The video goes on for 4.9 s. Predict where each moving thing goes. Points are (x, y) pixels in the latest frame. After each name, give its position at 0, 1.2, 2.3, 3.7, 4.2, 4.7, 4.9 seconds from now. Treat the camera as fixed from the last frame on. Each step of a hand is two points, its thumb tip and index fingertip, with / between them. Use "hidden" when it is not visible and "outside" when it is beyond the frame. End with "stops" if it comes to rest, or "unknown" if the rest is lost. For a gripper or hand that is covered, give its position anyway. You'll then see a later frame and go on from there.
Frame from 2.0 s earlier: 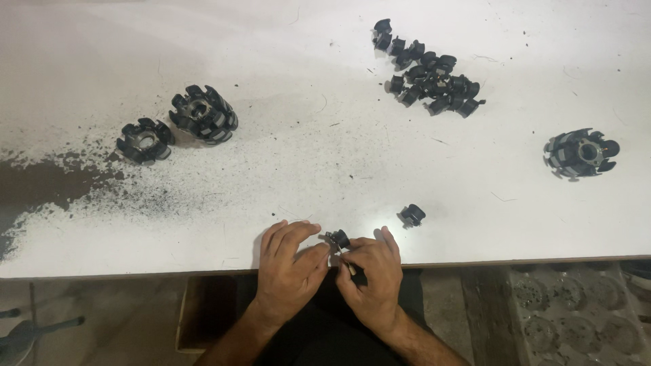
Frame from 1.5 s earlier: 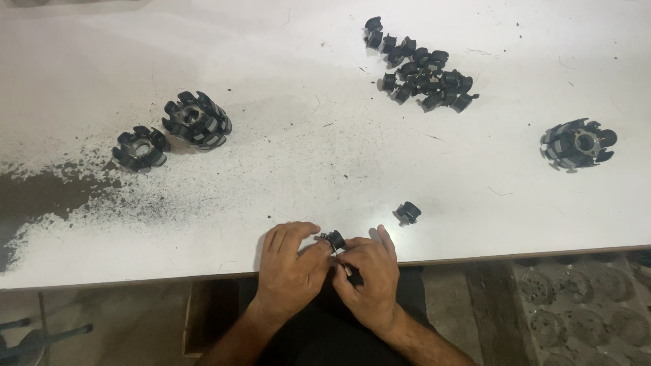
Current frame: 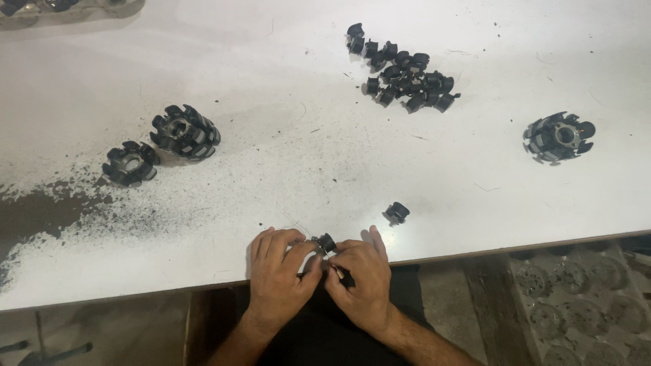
small black plastic bobbin: (324, 244) (307, 240) (323, 242) (323, 251) (326, 250) (331, 250) (335, 250)
small blade with taped handle: (337, 270) (316, 273) (329, 255) (334, 230) (347, 245) (341, 273) (347, 273)
left hand: (317, 257)/(312, 245) (295, 252)/(296, 241) (315, 255)/(315, 245) (311, 251)/(312, 251) (315, 258)/(306, 259) (322, 259)/(313, 262) (327, 261)/(320, 262)
right hand: (329, 267)/(334, 262) (311, 260)/(318, 267) (328, 263)/(328, 260) (323, 264)/(329, 242) (338, 260)/(338, 253) (337, 272)/(338, 264) (342, 274)/(341, 266)

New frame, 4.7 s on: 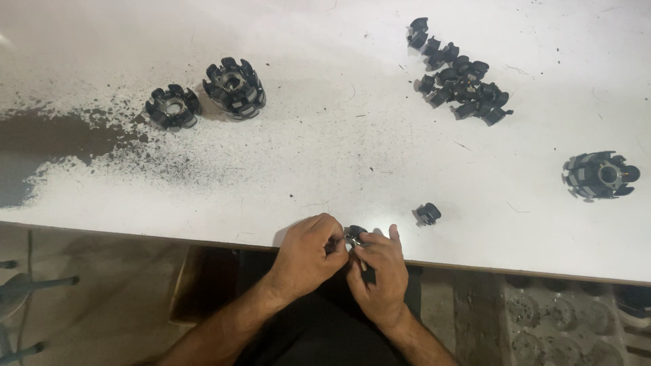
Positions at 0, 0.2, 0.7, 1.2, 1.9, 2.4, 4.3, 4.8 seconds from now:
small blade with taped handle: (359, 260) (364, 262) (381, 220) (313, 220) (392, 245) (380, 246) (408, 236) (394, 231)
black stator core with metal ring: (231, 81) (231, 81) (231, 81) (231, 81) (270, 131) (249, 142) hidden hidden
left hand: (344, 242)/(335, 242) (349, 245)/(341, 244) (280, 233)/(275, 229) (227, 157)/(195, 118) (285, 159)/(260, 89) (260, 160)/(230, 95) unknown
right hand: (353, 258)/(359, 250) (358, 261)/(361, 253) (394, 227)/(393, 216) (318, 232)/(316, 214) (395, 249)/(390, 246) (380, 253)/(380, 249) (418, 234)/(406, 240) (404, 228)/(390, 232)

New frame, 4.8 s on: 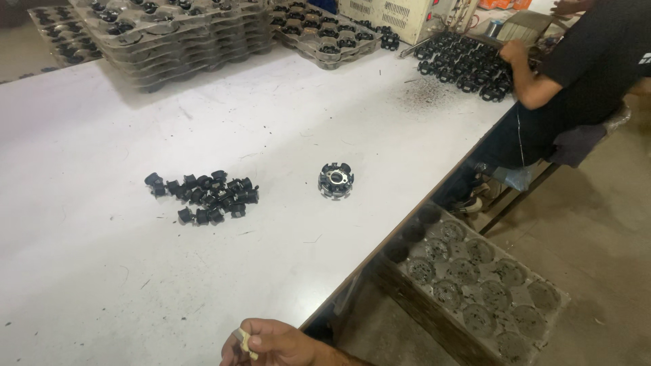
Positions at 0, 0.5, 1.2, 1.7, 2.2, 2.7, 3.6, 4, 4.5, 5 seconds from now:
small blade with taped handle: (245, 343) (247, 344) (246, 359) outside outside outside outside outside outside outside
right hand: (251, 332)/(243, 346) (253, 335)/(245, 343) outside/(248, 349) outside outside outside outside outside outside outside

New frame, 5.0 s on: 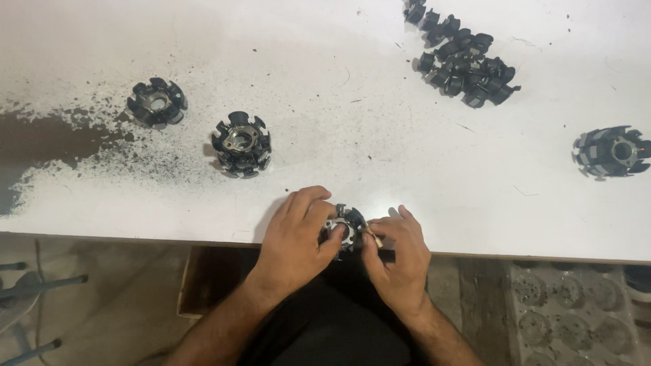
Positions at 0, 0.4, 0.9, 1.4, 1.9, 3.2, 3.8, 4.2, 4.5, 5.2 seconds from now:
small blade with taped handle: (373, 237) (369, 230) (361, 241) (359, 241) (358, 244) (458, 187) (361, 233) stops
black stator core with metal ring: (342, 231) (344, 231) (347, 233) (345, 233) (343, 234) (452, 168) stops
black stator core with metal ring: (240, 140) (240, 140) (240, 140) (240, 140) (240, 140) (334, 221) stops
left hand: (337, 229)/(329, 213) (334, 228)/(332, 213) (335, 223)/(333, 213) (335, 226)/(332, 217) (331, 231)/(327, 221) (345, 255)/(344, 186) (331, 221)/(325, 213) (334, 222)/(330, 213) (339, 227)/(335, 218) (334, 218)/(329, 218)
right hand: (368, 235)/(374, 228) (362, 230)/(369, 222) (352, 242)/(358, 233) (353, 242)/(358, 234) (352, 243)/(359, 236) (451, 188)/(460, 182) (354, 234)/(360, 221) (351, 235)/(354, 222) stops

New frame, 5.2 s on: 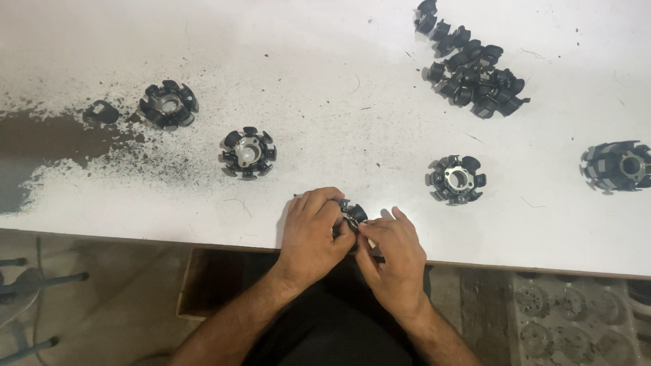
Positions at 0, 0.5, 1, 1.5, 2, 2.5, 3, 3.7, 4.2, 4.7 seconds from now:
small blade with taped handle: (368, 241) (380, 231) (372, 227) (371, 225) (363, 238) (363, 241) (386, 231) (457, 206) (370, 245) (365, 247)
black stator core with metal ring: (344, 224) (347, 226) (342, 226) (342, 229) (347, 228) (347, 231) (368, 224) (437, 201) (444, 204) (444, 204)
black stator core with metal ring: (247, 154) (247, 154) (247, 154) (247, 154) (247, 154) (247, 154) (247, 154) (335, 220) (341, 230) (344, 230)
left hand: (341, 225)/(336, 224) (339, 223)/(325, 213) (336, 217)/(334, 204) (333, 230)/(338, 219) (337, 224)/(336, 213) (335, 232)/(334, 224) (301, 196)/(297, 190) (334, 249)/(346, 176) (343, 235)/(337, 219) (345, 241)/(345, 229)
right hand: (360, 238)/(361, 227) (372, 228)/(379, 221) (364, 224)/(368, 217) (363, 226)/(366, 217) (355, 240)/(359, 231) (355, 241)/(359, 232) (375, 228)/(379, 220) (446, 203)/(457, 194) (365, 246)/(373, 236) (359, 245)/(362, 235)

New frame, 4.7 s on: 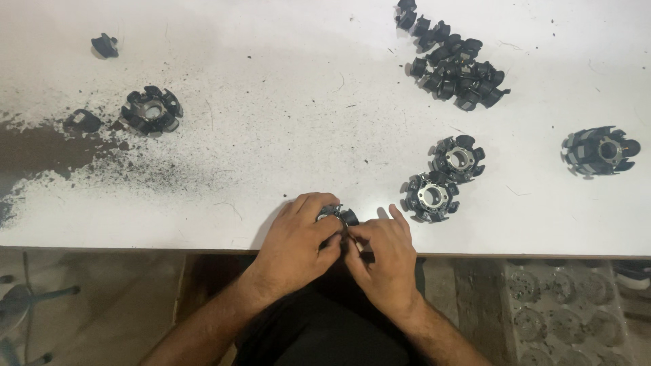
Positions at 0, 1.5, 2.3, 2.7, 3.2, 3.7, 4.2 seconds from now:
small blade with taped handle: (356, 243) (366, 229) (363, 219) (356, 228) stops
left hand: (336, 238)/(336, 226) (332, 223)/(326, 209) (329, 216)/(329, 201) (327, 218)/(326, 202) (327, 224)/(326, 210) stops
right hand: (350, 242)/(353, 231) (358, 227)/(364, 220) (355, 219)/(360, 211) (347, 229)/(351, 220) (344, 233)/(348, 223) (349, 232)/(352, 224) (351, 229)/(352, 220)

